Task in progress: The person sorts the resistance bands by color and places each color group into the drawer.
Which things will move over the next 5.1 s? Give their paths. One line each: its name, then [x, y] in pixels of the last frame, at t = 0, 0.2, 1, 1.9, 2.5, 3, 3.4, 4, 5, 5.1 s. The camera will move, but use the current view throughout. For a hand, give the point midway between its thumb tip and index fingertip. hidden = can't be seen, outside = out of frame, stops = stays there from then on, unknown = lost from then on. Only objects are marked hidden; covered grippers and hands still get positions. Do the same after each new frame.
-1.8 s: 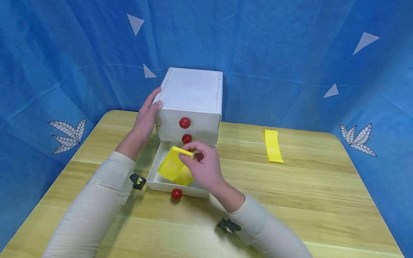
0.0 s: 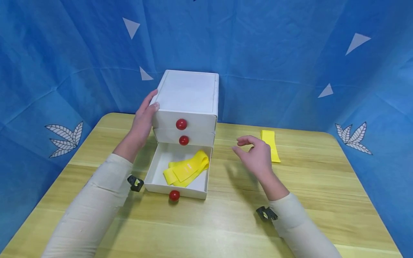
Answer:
yellow resistance band: [272, 145] [272, 145] [272, 145] [271, 145] [270, 145] [271, 145] [270, 145] [267, 146] [235, 141] [232, 141]
right hand: [236, 143] [245, 137] [264, 123] [271, 129] [272, 133] [272, 135] [273, 135] [272, 137] [248, 135] [245, 135]

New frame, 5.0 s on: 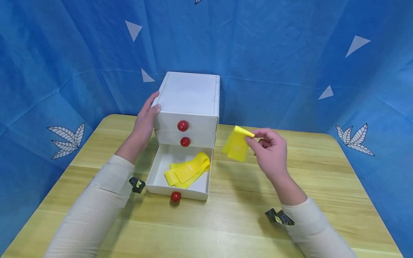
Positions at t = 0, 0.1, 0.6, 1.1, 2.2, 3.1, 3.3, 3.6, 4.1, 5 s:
yellow resistance band: [237, 143] [234, 143] [202, 153] [167, 166] [188, 172] [189, 171] [189, 171] [189, 171] [189, 171] [190, 168]
right hand: [249, 136] [246, 137] [211, 143] [174, 155] [205, 162] [185, 195] [182, 197] [179, 200] [175, 198] [178, 192]

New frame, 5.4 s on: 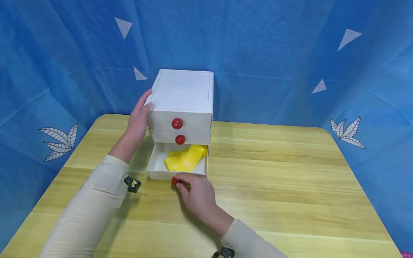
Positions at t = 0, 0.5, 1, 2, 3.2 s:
white drawer with red knob: [178, 165] [179, 162] [179, 158] [180, 150] [178, 148]
right hand: [177, 180] [177, 176] [178, 169] [182, 155] [183, 153]

